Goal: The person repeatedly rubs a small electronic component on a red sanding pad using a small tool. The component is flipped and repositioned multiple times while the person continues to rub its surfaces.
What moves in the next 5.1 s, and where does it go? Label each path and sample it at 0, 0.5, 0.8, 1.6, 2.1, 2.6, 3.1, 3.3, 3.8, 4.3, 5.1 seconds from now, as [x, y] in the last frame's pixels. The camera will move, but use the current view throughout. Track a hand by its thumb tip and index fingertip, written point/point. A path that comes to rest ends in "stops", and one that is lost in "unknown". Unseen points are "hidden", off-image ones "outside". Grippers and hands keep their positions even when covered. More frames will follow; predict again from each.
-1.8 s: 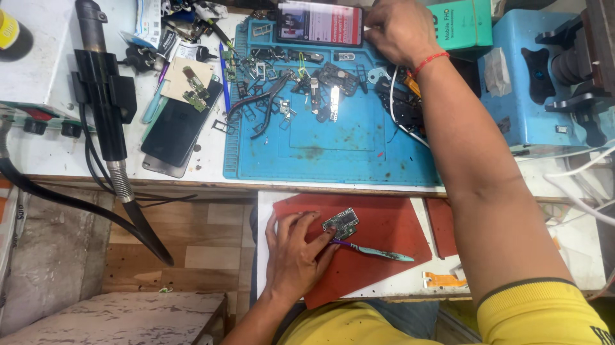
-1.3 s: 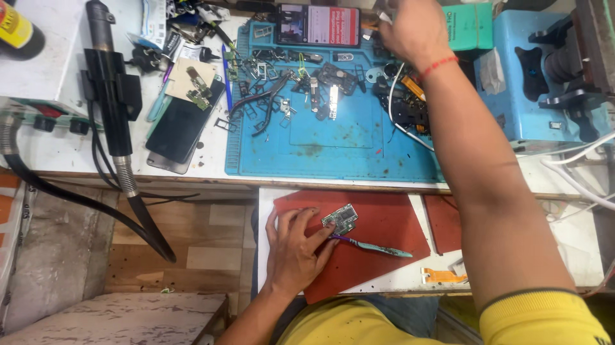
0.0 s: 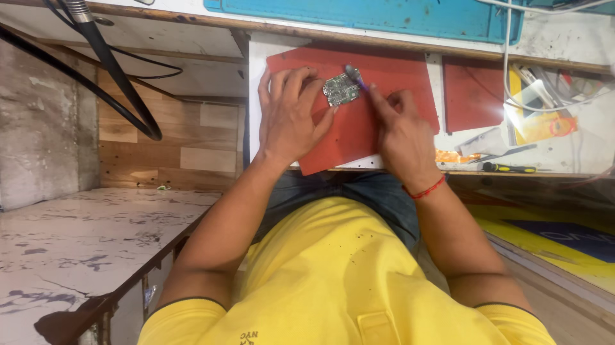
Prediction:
purple and teal toothbrush: [367, 92] [363, 101] [357, 111] [369, 90] [367, 98] [367, 92] [367, 90] [369, 97] [368, 95] [346, 93] [357, 115]
right hand: [382, 126]/[363, 95] [379, 130]/[355, 98] [380, 135]/[356, 100] [382, 118]/[362, 87] [381, 126]/[362, 95] [380, 131]/[361, 99] [380, 133]/[361, 100] [379, 128]/[364, 98] [385, 126]/[364, 95] [369, 132]/[345, 96] [380, 139]/[358, 107]

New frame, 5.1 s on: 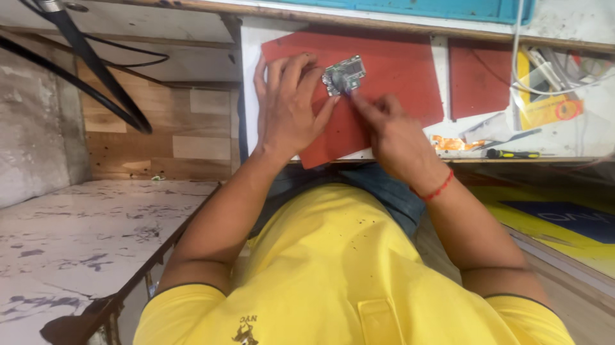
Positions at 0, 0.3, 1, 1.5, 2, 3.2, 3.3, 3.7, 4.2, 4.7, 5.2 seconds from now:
purple and teal toothbrush: [357, 99] [365, 100] [352, 97] [357, 106] [356, 105] [357, 114] [365, 103] [352, 102] [355, 103] [356, 103] [355, 97]
right hand: [380, 123]/[357, 90] [385, 115]/[364, 77] [380, 113]/[353, 81] [382, 114]/[355, 81] [382, 121]/[356, 87] [376, 131]/[352, 95] [377, 125]/[355, 89] [373, 128]/[349, 98] [373, 126]/[347, 91] [375, 121]/[349, 89] [377, 123]/[353, 90]

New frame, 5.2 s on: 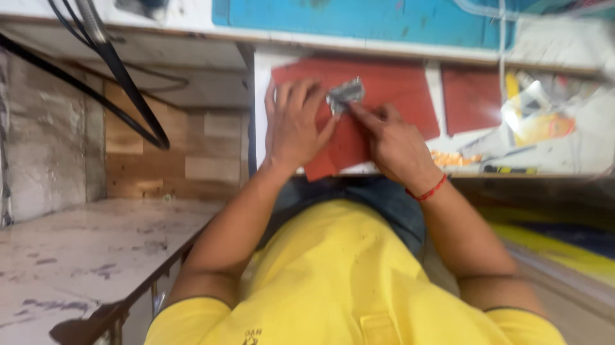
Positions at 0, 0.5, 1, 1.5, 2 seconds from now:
right hand: [379, 135]/[355, 104] [374, 137]/[350, 108] [380, 128]/[350, 100] [387, 130]/[359, 101] [381, 121]/[356, 87]

